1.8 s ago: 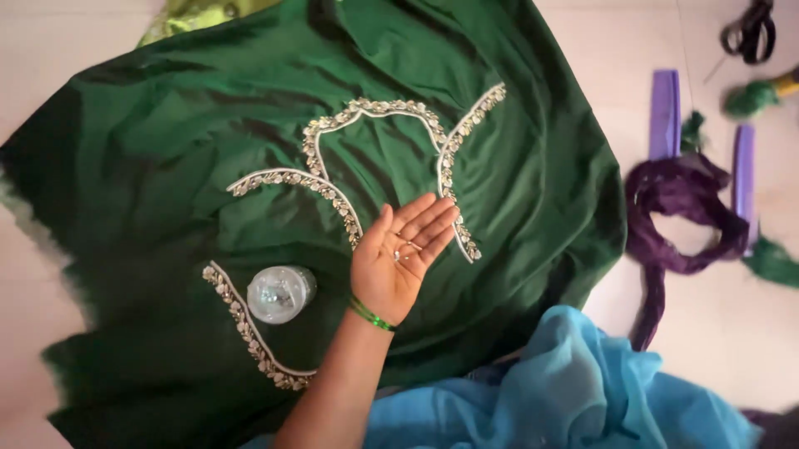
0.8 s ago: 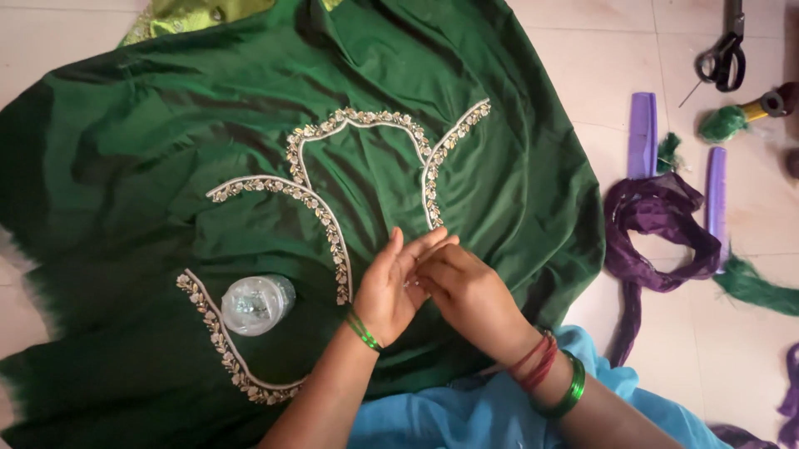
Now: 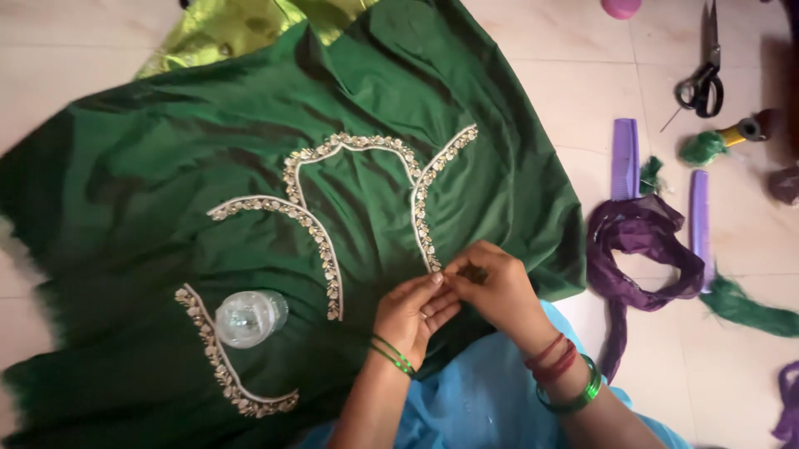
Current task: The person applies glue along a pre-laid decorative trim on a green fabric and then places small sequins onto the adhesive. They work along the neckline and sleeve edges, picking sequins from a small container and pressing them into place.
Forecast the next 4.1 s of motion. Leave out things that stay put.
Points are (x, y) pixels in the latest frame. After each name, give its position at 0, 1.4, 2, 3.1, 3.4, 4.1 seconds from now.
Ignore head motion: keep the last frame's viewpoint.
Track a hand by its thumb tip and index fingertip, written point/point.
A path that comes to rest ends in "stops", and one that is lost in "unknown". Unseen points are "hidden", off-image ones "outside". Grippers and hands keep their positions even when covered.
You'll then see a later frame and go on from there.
left hand: (435, 279)/(443, 276) (432, 267)/(441, 266) (411, 246)/(430, 242) (380, 242)/(392, 239) (398, 247)/(409, 249) (394, 251)/(415, 250)
right hand: (450, 276)/(454, 271) (446, 267)/(440, 258) (449, 212)/(448, 205) (389, 242)/(383, 231) (408, 245)/(400, 237) (432, 197)/(431, 189)

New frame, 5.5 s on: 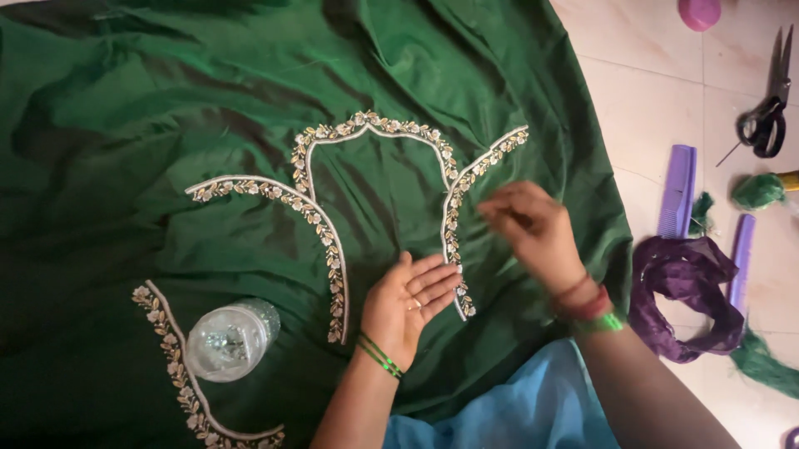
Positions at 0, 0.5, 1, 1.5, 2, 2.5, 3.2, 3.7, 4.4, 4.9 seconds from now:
small silver sequins: hidden (421, 307) hidden hidden hidden hidden hidden (409, 295) (413, 309) (416, 314)
left hand: (405, 259)/(438, 261) (386, 251)/(447, 255) (465, 281)/(501, 300) (464, 289)/(492, 310) (421, 262)/(458, 268) (421, 262)/(457, 267) (414, 261)/(452, 265) (363, 244)/(437, 235) (395, 250)/(454, 261) (404, 253)/(465, 266)
right hand: (492, 220)/(480, 207) (442, 299)/(426, 281) (503, 298)/(500, 287) (501, 311)/(500, 298) (490, 190)/(489, 180) (470, 183)/(464, 175) (483, 190)/(473, 179) (437, 309)/(427, 294) (466, 274)/(458, 259) (470, 276)/(467, 262)

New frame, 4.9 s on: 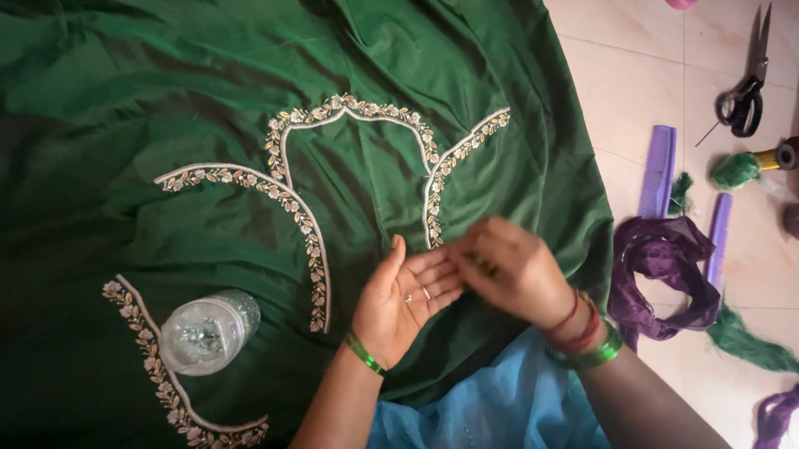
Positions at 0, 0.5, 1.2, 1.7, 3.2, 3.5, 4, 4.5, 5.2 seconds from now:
left hand: (395, 237)/(458, 249) (388, 233)/(447, 238) (438, 266)/(455, 285) (438, 266)/(458, 283) (408, 254)/(450, 268) (409, 253)/(450, 267) (408, 252)/(450, 265) (382, 232)/(442, 232) (420, 256)/(444, 256)
right hand: (463, 259)/(460, 245) (478, 161)/(479, 155) (464, 291)/(464, 281) (467, 289)/(464, 276) (468, 152)/(463, 144) (468, 152)/(460, 144) (489, 148)/(480, 136) (432, 294)/(418, 281) (459, 259)/(444, 246)

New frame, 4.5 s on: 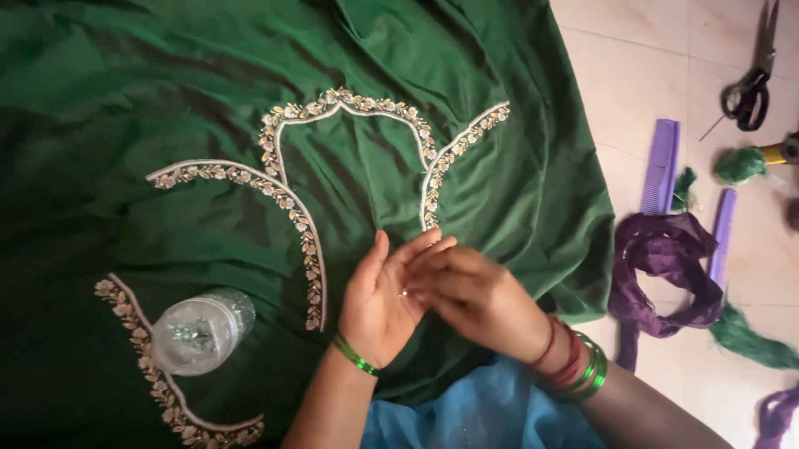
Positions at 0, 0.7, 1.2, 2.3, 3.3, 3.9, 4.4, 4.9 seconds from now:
left hand: (377, 233)/(439, 234) (417, 258)/(441, 257) (419, 259)/(438, 258) (405, 250)/(438, 250) (406, 249)/(440, 249) (351, 232)/(425, 224) (352, 233)/(430, 225) (374, 238)/(441, 242)
right hand: (429, 297)/(415, 284) (457, 262)/(441, 249) (450, 263)/(440, 252) (479, 140)/(474, 131) (488, 139)/(478, 127) (463, 217)/(454, 206) (409, 302)/(404, 289) (445, 258)/(444, 245)

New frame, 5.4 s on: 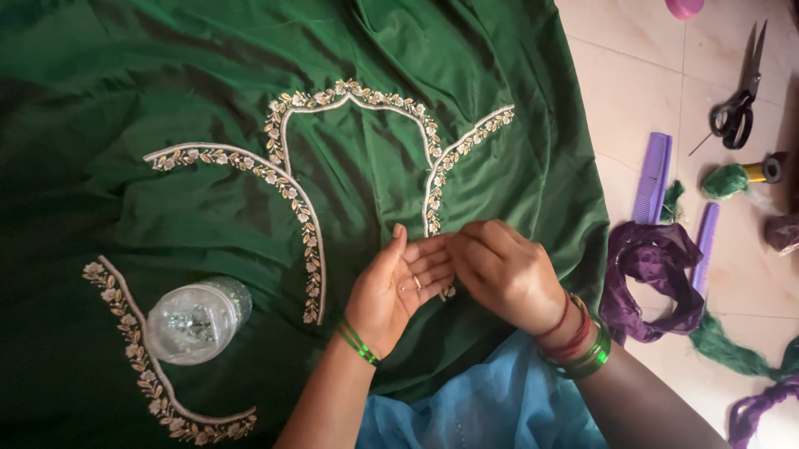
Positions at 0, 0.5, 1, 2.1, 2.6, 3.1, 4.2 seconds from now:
left hand: (394, 228)/(450, 239) (395, 227)/(451, 238) (397, 230)/(454, 240) (370, 223)/(433, 224) (383, 229)/(441, 230) (398, 237)/(444, 247) (401, 241)/(448, 251)
right hand: (459, 259)/(452, 239) (509, 134)/(509, 129) (505, 123)/(503, 115) (452, 267)/(429, 250) (429, 280)/(429, 267) (453, 261)/(446, 244) (516, 123)/(521, 115)

